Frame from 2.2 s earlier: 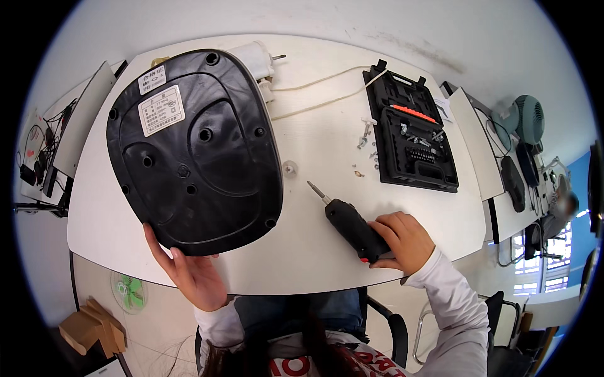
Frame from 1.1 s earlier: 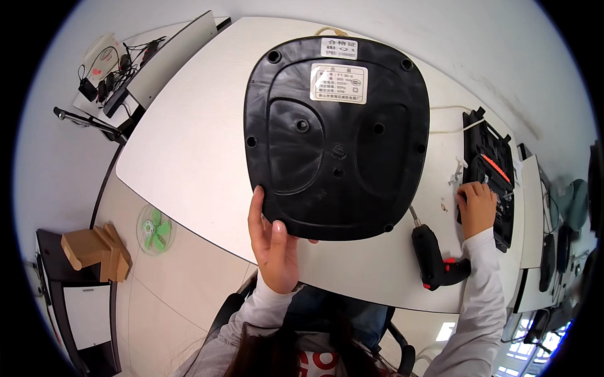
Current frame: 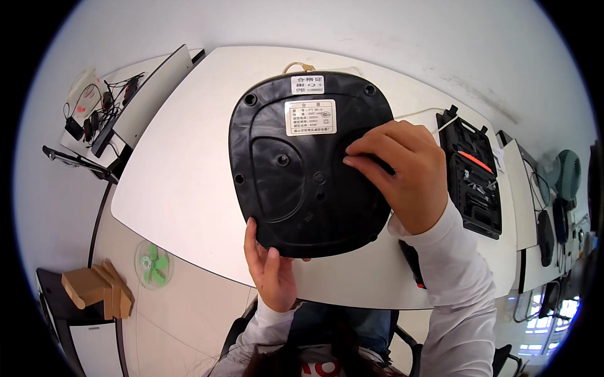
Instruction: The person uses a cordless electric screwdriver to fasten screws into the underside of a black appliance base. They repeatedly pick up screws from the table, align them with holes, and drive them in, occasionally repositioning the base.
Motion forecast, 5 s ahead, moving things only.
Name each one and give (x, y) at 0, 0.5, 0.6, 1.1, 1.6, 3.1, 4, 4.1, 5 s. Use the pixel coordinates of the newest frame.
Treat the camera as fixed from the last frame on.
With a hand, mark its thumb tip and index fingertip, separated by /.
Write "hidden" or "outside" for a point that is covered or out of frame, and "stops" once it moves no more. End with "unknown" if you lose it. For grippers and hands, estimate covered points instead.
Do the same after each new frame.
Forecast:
black fan base: (312, 165) (310, 165) (309, 165) (316, 164) (313, 163) (323, 165) (325, 166) (325, 166) (332, 169)
black and red cordless screwdriver: (412, 261) (412, 261) (412, 261) (412, 261) (412, 261) (454, 224) stops
small silver screw: (344, 156) (348, 154) (347, 154) (350, 149) (352, 145) (363, 159) (366, 162) (365, 162) hidden
left hand: (271, 249)/(247, 215) (269, 249)/(249, 215) (269, 249)/(248, 216) (270, 249)/(248, 216) (276, 249)/(249, 213) (288, 247)/(253, 219) (291, 246)/(258, 217) (291, 246)/(257, 217) (295, 247)/(265, 219)
right hand: (359, 161)/(361, 150) (359, 165)/(364, 154) (361, 165)/(366, 154) (367, 149)/(369, 140) (446, 290)/(444, 250) (452, 282)/(459, 255) (455, 279)/(465, 249) stops

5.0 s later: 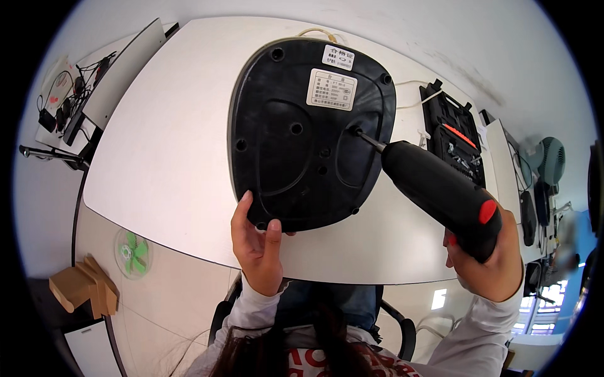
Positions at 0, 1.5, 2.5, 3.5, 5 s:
black fan base: (313, 135) (301, 136) (283, 133) (288, 136) (297, 138)
black and red cordless screwdriver: (442, 195) (433, 201) (434, 211) (427, 205) (417, 212)
left hand: (275, 221)/(242, 192) (271, 220)/(242, 192) (260, 220)/(219, 191) (265, 222)/(232, 194) (270, 225)/(235, 194)
right hand: (451, 248)/(458, 218) (444, 260)/(454, 195) (453, 271)/(461, 227) (447, 271)/(452, 205) (441, 266)/(447, 227)

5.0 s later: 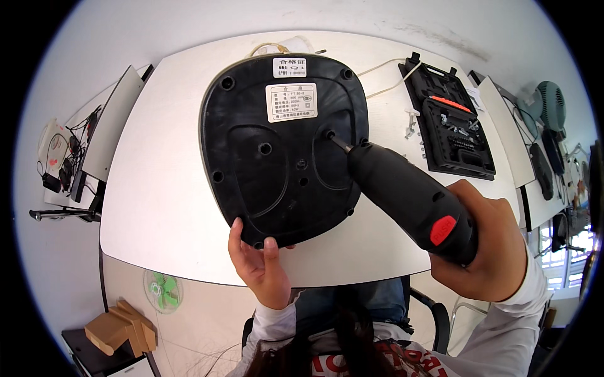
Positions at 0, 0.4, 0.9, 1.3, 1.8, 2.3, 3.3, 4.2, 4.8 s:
black fan base: (285, 149) (287, 149) (289, 149) (287, 150) (282, 151) (284, 156) (267, 159) stops
black and red cordless screwdriver: (412, 199) (411, 195) (412, 187) (410, 187) (413, 184) (437, 208) (392, 222) (397, 221) (397, 221)
left hand: (269, 240)/(231, 217) (269, 240)/(230, 217) (271, 239)/(232, 216) (270, 240)/(234, 217) (272, 239)/(242, 218) (289, 231)/(248, 210) (221, 294)/(195, 283) (299, 171)/(287, 165) (225, 218)/(220, 214)
right hand: (444, 254)/(442, 210) (445, 247)/(443, 209) (443, 241)/(442, 203) (440, 238)/(439, 202) (450, 227)/(441, 183) (445, 233)/(451, 209) (401, 268)/(418, 236) (413, 259)/(414, 246) (416, 251)/(412, 237)

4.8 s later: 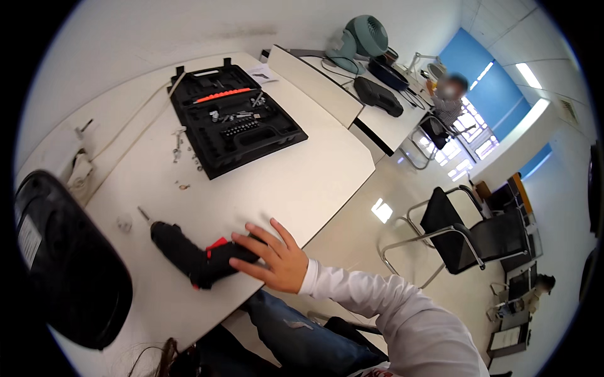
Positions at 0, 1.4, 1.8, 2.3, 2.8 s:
left hand: (110, 324)/(108, 322) outside outside outside outside
right hand: (254, 266)/(232, 259) (260, 300)/(236, 288) (258, 300)/(236, 289) (259, 300)/(238, 288) (263, 293)/(241, 282)

